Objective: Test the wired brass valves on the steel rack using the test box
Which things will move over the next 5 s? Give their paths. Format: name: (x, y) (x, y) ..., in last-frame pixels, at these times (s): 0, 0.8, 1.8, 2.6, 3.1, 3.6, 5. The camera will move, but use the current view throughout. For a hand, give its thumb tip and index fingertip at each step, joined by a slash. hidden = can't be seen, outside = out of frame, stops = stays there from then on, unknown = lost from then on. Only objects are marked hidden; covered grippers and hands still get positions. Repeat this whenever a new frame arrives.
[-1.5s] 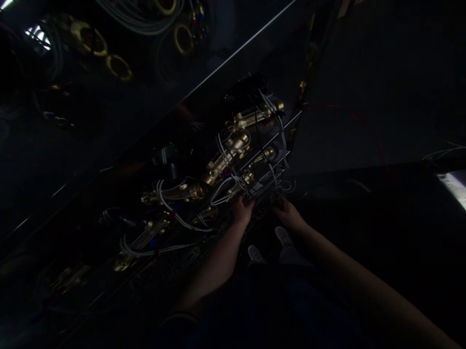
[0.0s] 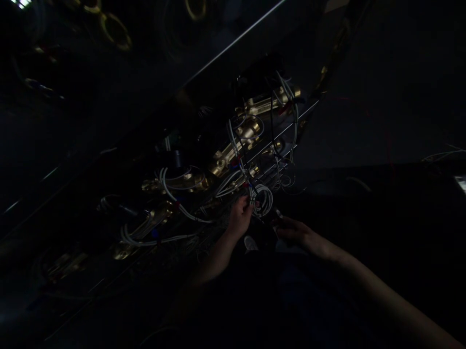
small dark wire cutters: (281, 221) (257, 219) (248, 237) hidden hidden hidden (242, 252)
grey valve cable: (261, 200) (255, 198) (211, 219) (211, 219) hidden hidden hidden
grey valve cable: (198, 219) (198, 219) (221, 222) (236, 254) (247, 261) (252, 260) (245, 235)
left hand: (253, 204)/(254, 197) (251, 205)/(250, 197) (224, 222)/(221, 218) (216, 240)/(220, 238) (239, 239)/(244, 236) (247, 241)/(241, 225) (234, 243)/(237, 237)
right hand: (277, 228)/(273, 222) (255, 215)/(253, 219) (242, 243)/(242, 240) (246, 239)/(248, 237) (258, 239)/(260, 241) (259, 237)/(262, 242) (253, 270)/(242, 267)

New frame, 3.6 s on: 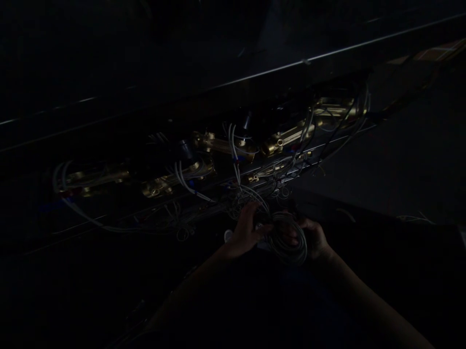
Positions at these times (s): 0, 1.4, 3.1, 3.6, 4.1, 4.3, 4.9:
small dark wire cutters: hidden (273, 231) hidden hidden (210, 240) (191, 233) (168, 244)
grey valve cable: (287, 239) (276, 218) (265, 217) (235, 204) hidden hidden hidden
grey valve cable: hidden hidden hidden (177, 218) (170, 225) (169, 236) (155, 241)
left hand: (271, 225)/(265, 210) (261, 222)/(263, 218) (223, 203)/(231, 216) (188, 228)/(181, 223) (176, 231)/(178, 232) (160, 237)/(169, 238) (148, 238)/(163, 238)
right hand: (293, 224)/(291, 229) (286, 248)/(268, 245) unknown

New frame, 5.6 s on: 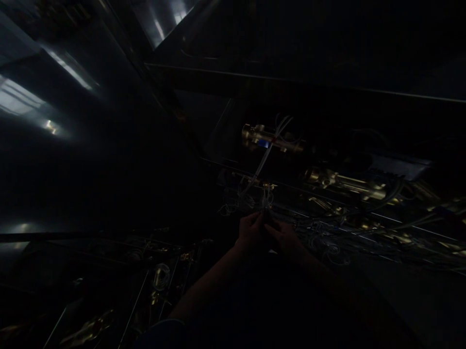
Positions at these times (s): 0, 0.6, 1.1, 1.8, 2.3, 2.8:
small dark wire cutters: (270, 222) (296, 198) (287, 207) (276, 220) hidden hidden
grey valve cable: (266, 210) (272, 219) (275, 223) hidden hidden hidden
grey valve cable: (244, 193) (244, 193) (246, 195) (248, 198) (254, 199) (252, 200)
right hand: (263, 225)/(261, 225) (287, 197)/(291, 195) unknown

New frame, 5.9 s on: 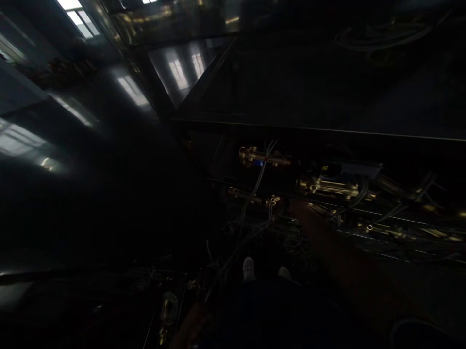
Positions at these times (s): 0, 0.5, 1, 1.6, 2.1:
grey valve cable: hidden (215, 257) (176, 258) (176, 264) (214, 233)
right hand: (280, 186)/(276, 189) (274, 198)/(278, 202) unknown

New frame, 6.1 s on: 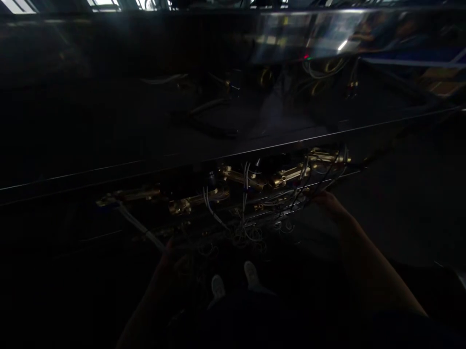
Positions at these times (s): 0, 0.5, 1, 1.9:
grey valve cable: (154, 240) (182, 235) (181, 236) (219, 238)
grey and black valve cables: (324, 184) (308, 201) (306, 218) (295, 222)
left hand: (185, 255)/(175, 237) (211, 238)/(204, 228) (213, 242)/(205, 230) (256, 248)/(259, 254)
right hand: (312, 199)/(308, 190) (283, 219)/(283, 223) (288, 246)/(280, 251) (269, 246)/(267, 251)

